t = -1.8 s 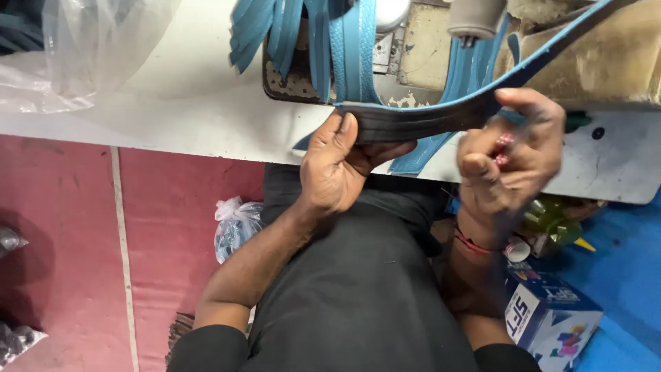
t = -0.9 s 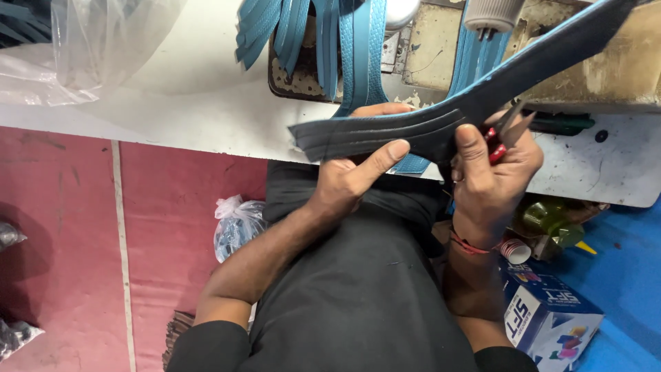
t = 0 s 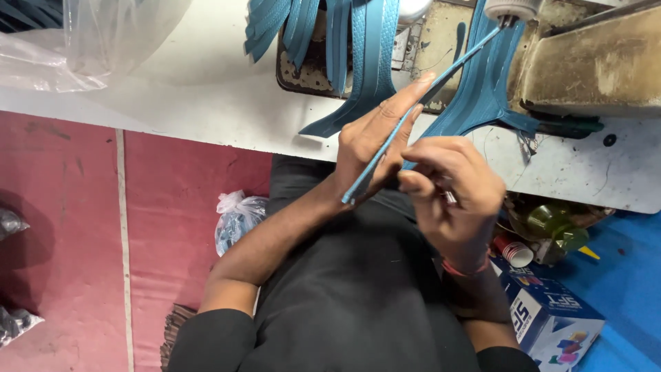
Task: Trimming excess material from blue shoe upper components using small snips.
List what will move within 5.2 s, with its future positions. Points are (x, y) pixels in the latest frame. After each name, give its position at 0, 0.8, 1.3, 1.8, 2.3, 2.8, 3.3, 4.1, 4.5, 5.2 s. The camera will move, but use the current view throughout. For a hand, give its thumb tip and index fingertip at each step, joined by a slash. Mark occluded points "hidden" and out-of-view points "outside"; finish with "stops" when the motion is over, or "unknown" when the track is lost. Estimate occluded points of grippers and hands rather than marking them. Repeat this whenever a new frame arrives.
blue shoe upper with black lining: (423, 97) (402, 120) (415, 118) (412, 97) (436, 111) (452, 151) (420, 166) (336, 132) (335, 134) (331, 136)
red-handled thread snips: (449, 194) (463, 161) (435, 187) (477, 225) (197, 218) (446, 273) (587, 192) (490, 152) (545, 136) (430, 140)
left hand: (415, 112)/(420, 76) (420, 135)/(419, 80) (413, 124)/(429, 86) (400, 109)/(413, 70) (416, 110)/(423, 91) (420, 153)/(441, 146) (377, 150)/(395, 135) (402, 160)/(402, 96) (397, 128)/(408, 98) (392, 125)/(405, 97)
right hand: (402, 167)/(414, 151) (414, 160)/(420, 159) (422, 173)/(411, 166) (441, 217)/(434, 213) (236, 208)/(211, 191) (385, 227)/(367, 192) (565, 169)/(573, 135) (450, 128)/(459, 117) (502, 140)/(541, 118) (417, 139)/(448, 107)

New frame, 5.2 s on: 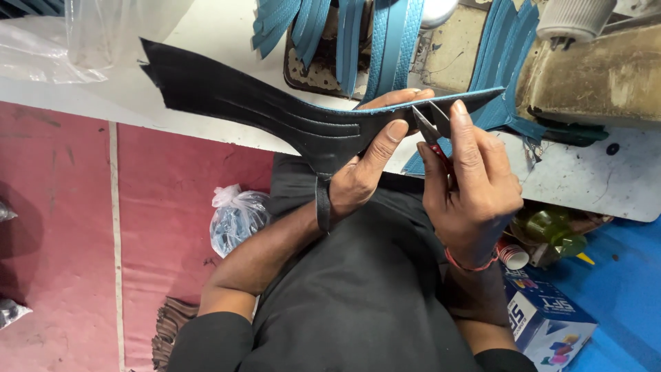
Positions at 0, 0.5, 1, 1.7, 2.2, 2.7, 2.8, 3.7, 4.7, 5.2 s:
blue shoe upper with black lining: (336, 134) (334, 139) (334, 137) (336, 127) (337, 131) (321, 127) (316, 130) (295, 148) (292, 156) (291, 158)
red-handled thread snips: (438, 143) (437, 140) (446, 141) (465, 128) (443, 140) (459, 135) (453, 134) stops
left hand: (400, 125)/(414, 97) (402, 128)/(416, 99) (397, 128)/(417, 102) (390, 119)/(412, 90) (395, 123)/(411, 96) (379, 118)/(396, 88) (375, 121)/(388, 97) (380, 120)/(373, 99) (377, 121)/(369, 112) (377, 124)/(368, 111)
right hand: (423, 141)/(459, 110) (427, 142)/(459, 110) (418, 142)/(456, 109) (452, 133)/(467, 115) (420, 140)/(448, 117) (433, 136)/(465, 114) (432, 134)/(462, 112) (431, 136)/(465, 110) (436, 135)/(468, 110) (434, 135)/(464, 105)

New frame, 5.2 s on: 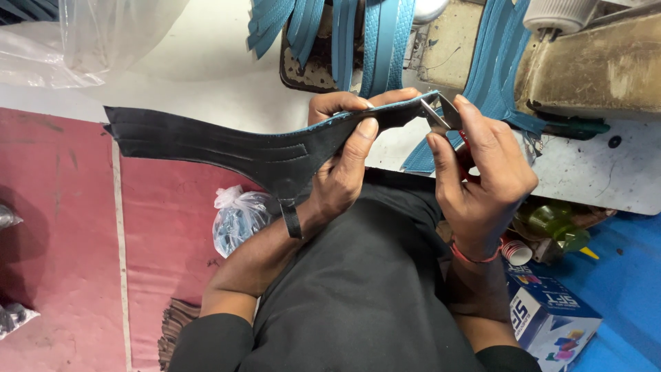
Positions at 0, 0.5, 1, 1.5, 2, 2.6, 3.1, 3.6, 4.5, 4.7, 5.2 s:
blue shoe upper with black lining: (286, 158) (287, 159) (299, 171) (317, 185) (307, 155) (314, 159) (317, 162) (317, 166) (318, 141) (320, 139) (335, 138)
red-handled thread snips: (449, 130) (442, 124) (446, 128) (439, 112) (445, 139) (430, 137) (432, 137) (435, 138) (434, 150) (437, 151) (527, 157)
left hand: (371, 122)/(363, 109) (369, 120)/(363, 109) (377, 125)/(368, 116) (386, 128)/(376, 117) (393, 127)/(394, 103) (385, 128)/(398, 110) (387, 128)/(399, 109) (388, 131)/(401, 110) (391, 127)/(414, 114) (393, 129)/(414, 122) (398, 131)/(420, 124)
right hand: (431, 132)/(459, 101) (431, 129)/(456, 104) (435, 124)/(461, 100) (443, 116)/(450, 93) (431, 140)/(464, 107) (419, 142)/(442, 113) (420, 143)/(443, 112) (422, 143)/(445, 111) (434, 150)/(459, 113) (437, 154)/(463, 111) (541, 175)/(536, 115)

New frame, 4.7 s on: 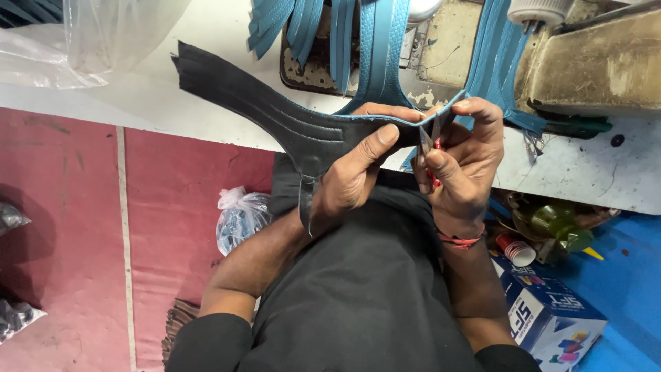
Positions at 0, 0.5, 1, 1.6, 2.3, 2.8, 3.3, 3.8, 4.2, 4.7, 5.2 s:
blue shoe upper with black lining: (317, 137) (332, 137) (314, 170) (377, 204) (372, 208) (367, 213) (345, 209) (366, 194) (384, 180) (393, 177) (414, 162)
red-handled thread snips: (433, 149) (521, 153) (484, 173) (466, 135) (470, 137) (447, 164) (423, 190) (469, 128) (445, 158) (450, 183) (497, 167)
left hand: (389, 127)/(410, 120) (394, 129)/(417, 123) (380, 127)/(388, 102) (410, 162)/(414, 125) (401, 157)/(412, 126) (398, 149)/(411, 134) (382, 139)/(385, 114) (381, 121)/(388, 104) (392, 130)/(400, 115) (398, 149)/(405, 118) (415, 149)/(421, 117)
right hand: (433, 151)/(459, 109) (535, 171)/(529, 112) (461, 131)/(451, 122) (418, 138)/(412, 129) (416, 139)/(413, 134) (430, 151)/(417, 144) (404, 182)/(393, 182) (432, 109)/(431, 94) (397, 160)/(406, 123) (428, 175)/(418, 152) (459, 138)/(459, 123)

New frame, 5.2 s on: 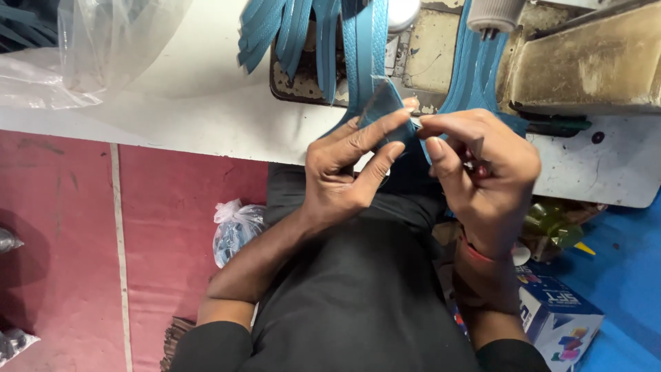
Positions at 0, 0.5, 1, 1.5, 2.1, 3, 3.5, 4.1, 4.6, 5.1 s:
blue shoe upper with black lining: (398, 160) (397, 160) (397, 161) (393, 155) (387, 150) (383, 155) (368, 152) (355, 148) (364, 142) (330, 140)
red-handled thread snips: (475, 160) (468, 135) (466, 131) (455, 149) (512, 125) (490, 173) (460, 157) (477, 156) (493, 175) (534, 147)
left hand: (399, 148)/(401, 116) (394, 156)/(404, 118) (392, 150)/(400, 115) (390, 143)/(401, 109) (382, 136)/(389, 105) (377, 134)/(396, 116) (375, 118)/(377, 95) (368, 115)/(359, 69) (373, 128)/(359, 73) (332, 113)/(313, 62)
right hand: (438, 134)/(437, 121) (417, 136)/(419, 130) (416, 132)/(415, 123) (412, 132)/(415, 120) (464, 125)/(479, 119) (445, 168)/(438, 170) (431, 155)/(419, 152) (429, 153)/(420, 145) (455, 163)/(441, 145) (494, 128)/(489, 118)

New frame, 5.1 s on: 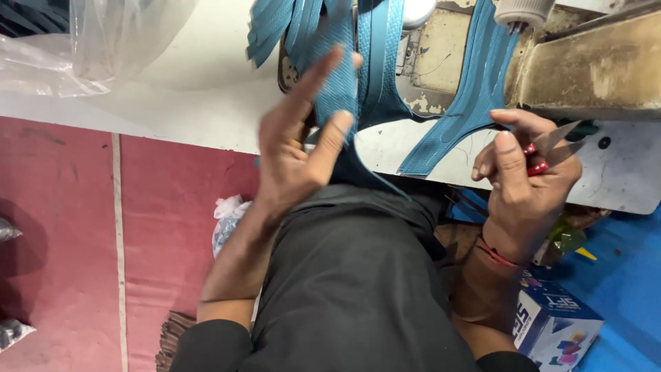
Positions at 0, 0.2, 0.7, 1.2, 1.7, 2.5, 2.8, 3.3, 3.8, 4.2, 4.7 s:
blue shoe upper with black lining: (341, 139) (371, 134) (369, 141) (376, 149) (375, 146) (477, 134) (459, 95) (444, 94) stops
red-handled thread snips: (543, 152) (498, 171) (458, 123) (434, 131) (481, 117) (524, 110) (510, 101) (414, 138) (421, 159) (416, 148) (422, 134)
blue shoe upper with black lining: (380, 93) (380, 93) (380, 93) (380, 93) (380, 93) (380, 93) (380, 93) (370, 106) (361, 129) (361, 112) (356, 95)
left hand: (343, 112)/(327, 60) (372, 148)/(376, 89) (399, 148)/(392, 100) (386, 124)/(380, 118) (378, 128)/(372, 124) (144, 53)/(155, 51) (260, 79)/(238, 55) (377, 73)/(357, 36) (370, 66)/(355, 23) (367, 57)/(348, 4) (355, 61)/(339, 4)
right hand: (504, 132)/(498, 122) (461, 145)/(459, 133) (438, 127)/(461, 105) (414, 133)/(436, 118) (459, 121)/(480, 88) (498, 106)/(499, 128) (494, 87)/(484, 74) (386, 119)/(398, 76) (392, 144)/(395, 106) (388, 133)/(394, 92) (384, 111)/(392, 67)

